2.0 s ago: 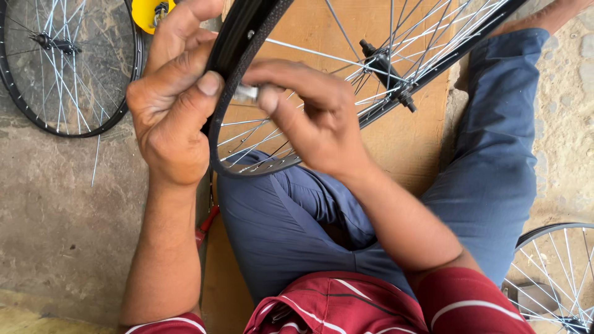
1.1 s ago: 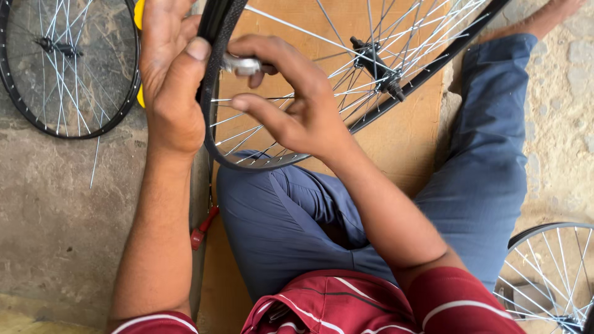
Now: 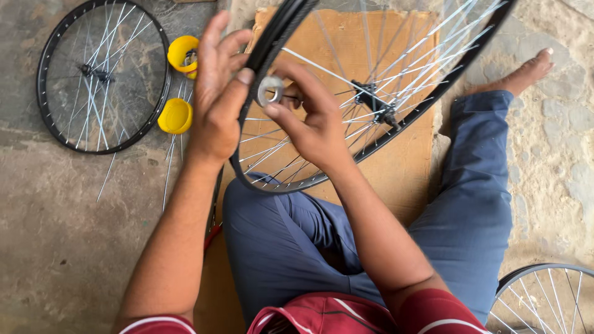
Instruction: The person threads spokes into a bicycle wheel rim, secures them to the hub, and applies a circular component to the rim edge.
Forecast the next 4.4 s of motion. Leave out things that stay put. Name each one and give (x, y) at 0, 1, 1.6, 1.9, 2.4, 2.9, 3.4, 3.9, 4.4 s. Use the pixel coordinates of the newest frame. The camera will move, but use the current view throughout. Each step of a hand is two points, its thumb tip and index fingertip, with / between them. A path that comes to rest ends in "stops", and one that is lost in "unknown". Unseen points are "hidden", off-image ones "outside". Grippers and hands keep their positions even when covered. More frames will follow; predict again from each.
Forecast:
black bicycle wheel with silver spokes: (375, 104) (372, 108) (371, 105) (372, 116) (374, 117) (376, 107) (358, 110) (364, 104) (372, 102)
round silver spoke wrench: (270, 91) (276, 99) (280, 100) (285, 107) (284, 101) (278, 98) (291, 111) (256, 115) (273, 115)
left hand: (245, 77)/(220, 22) (249, 84)/(225, 24) (254, 91)/(224, 29) (260, 96)/(232, 34) (263, 90)/(234, 28) (253, 84)/(223, 25) (231, 98)/(247, 77) (237, 100)/(248, 77) (251, 98)/(263, 76)
right hand: (263, 105)/(266, 79) (265, 103)/(270, 72) (272, 110)/(272, 77) (278, 113)/(279, 81) (278, 119)/(273, 94) (267, 101)/(270, 74) (283, 124)/(292, 105) (266, 119)/(260, 107) (268, 120)/(270, 91)

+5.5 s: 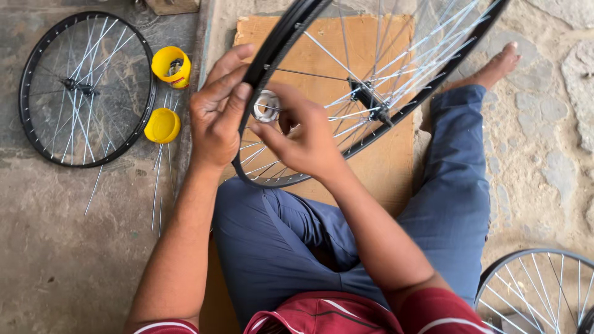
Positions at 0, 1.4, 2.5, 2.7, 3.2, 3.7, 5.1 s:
black bicycle wheel with silver spokes: (369, 101) (372, 93) (363, 92) (361, 89) (371, 103) (380, 103) (378, 106)
round silver spoke wrench: (266, 107) (264, 84) (249, 79) (249, 86) (265, 96) (269, 93) (268, 85)
left hand: (248, 87)/(259, 68) (243, 116)/(243, 71) (228, 117)/(223, 72) (229, 118)/(226, 70) (243, 127)/(247, 85) (239, 122)/(240, 79) (242, 114)/(253, 75)
right hand: (263, 119)/(263, 97) (272, 72)/(266, 66) (256, 74)/(242, 71) (243, 93)/(254, 60) (276, 87)/(264, 87) (268, 110)/(272, 71) (281, 85)/(270, 84)

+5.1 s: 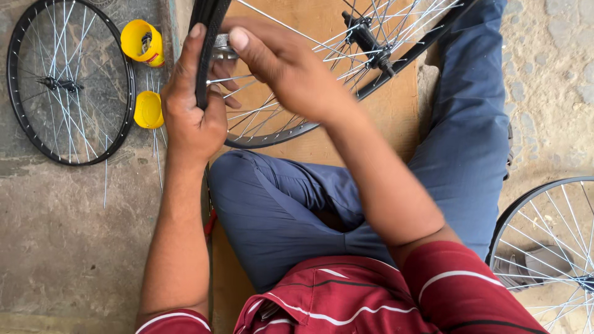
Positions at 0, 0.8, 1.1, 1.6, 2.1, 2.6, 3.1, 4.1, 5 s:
round silver spoke wrench: (224, 46) (239, 56) (239, 57) (242, 52) (252, 59) (243, 55) (233, 61) (230, 57) (227, 37)
left hand: (209, 87)/(199, 38) (215, 92)/(211, 44) (216, 92)/(212, 40) (217, 89)/(208, 38) (222, 98)/(220, 40) (221, 100)/(211, 45) (209, 100)/(200, 51) (210, 92)/(204, 38) (211, 93)/(198, 25)
right hand: (238, 43)/(228, 44) (246, 62)/(234, 32) (237, 61)/(237, 55) (225, 52)/(245, 37) (228, 65)/(236, 35) (227, 59)/(248, 48) (218, 67)/(219, 34) (221, 68)/(214, 41) (231, 46)/(229, 6)

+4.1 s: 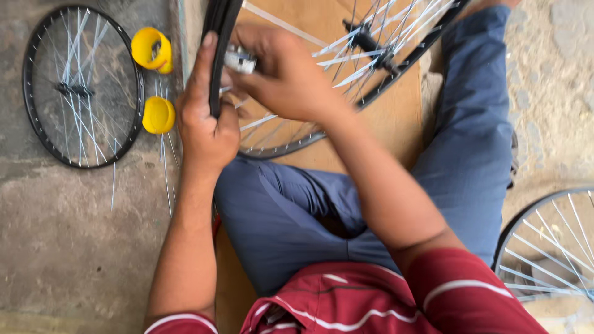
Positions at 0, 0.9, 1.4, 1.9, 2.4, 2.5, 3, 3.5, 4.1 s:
black bicycle wheel with silver spokes: (371, 47) (370, 41) (374, 39) (376, 33) (381, 36) (376, 38) (371, 35) (371, 47) (366, 60)
round silver spoke wrench: (239, 60) (239, 40) (248, 47) (259, 18) (247, 57) (242, 53) (246, 58) (250, 64) (258, 65)
left hand: (218, 95)/(216, 41) (220, 95)/(211, 29) (226, 93)/(219, 29) (242, 88)/(219, 49) (228, 89)/(223, 50) (224, 89)/(219, 50) (224, 93)/(217, 52) (230, 91)/(225, 52) (228, 98)/(226, 60)
right hand: (231, 71)/(225, 45) (242, 50)/(242, 11) (236, 68)/(222, 49) (270, 26)/(265, 4) (255, 43)/(248, 32) (250, 51)/(242, 37) (250, 68)/(236, 25) (257, 84)/(248, 38) (257, 83)/(247, 36)

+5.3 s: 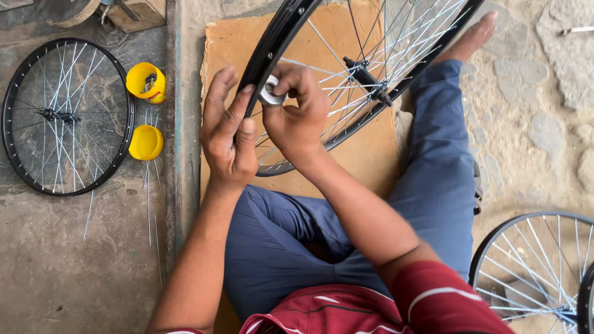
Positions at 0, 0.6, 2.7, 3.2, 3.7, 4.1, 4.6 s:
black bicycle wheel with silver spokes: (368, 82) (367, 82) (294, 121) (316, 113) (313, 102) (321, 92) (313, 86)
round silver spoke wrench: (272, 91) (254, 94) hidden hidden (223, 84) (223, 83) (255, 93)
left hand: (246, 118)/(246, 85) (239, 118)/(238, 85) (199, 109)/(194, 94) (208, 107)/(229, 95) (196, 112)/(187, 78) (213, 116)/(196, 81) (235, 114)/(231, 88)
right hand: (259, 83)/(277, 79) (254, 114)/(255, 78) unknown

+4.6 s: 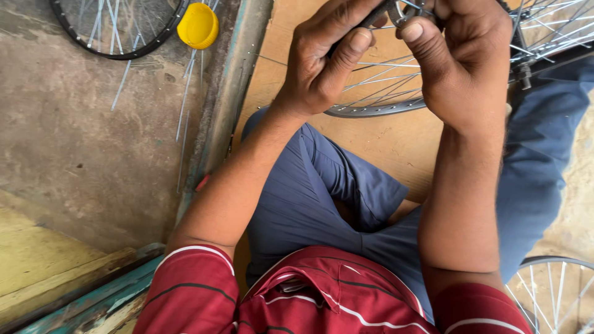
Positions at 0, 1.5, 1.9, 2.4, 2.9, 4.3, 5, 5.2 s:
black bicycle wheel with silver spokes: (515, 39) (559, 56) (540, 48) outside (565, 68) (529, 62) (513, 58) (527, 53)
round silver spoke wrench: (408, 11) (403, 15) (392, 17) outside (463, 16) (389, 16) (366, 25) (374, 5)
left hand: (367, 32)/outside (350, 51)/outside (340, 49)/outside (393, 76)/(392, 23) (350, 63)/(389, 6) (330, 53)/outside (328, 49)/outside (319, 49)/outside
right hand: (403, 24)/(420, 26) (380, 44)/outside (376, 52)/outside (488, 14)/outside (470, 40)/(500, 20) (372, 47)/outside (352, 41)/outside (365, 21)/outside

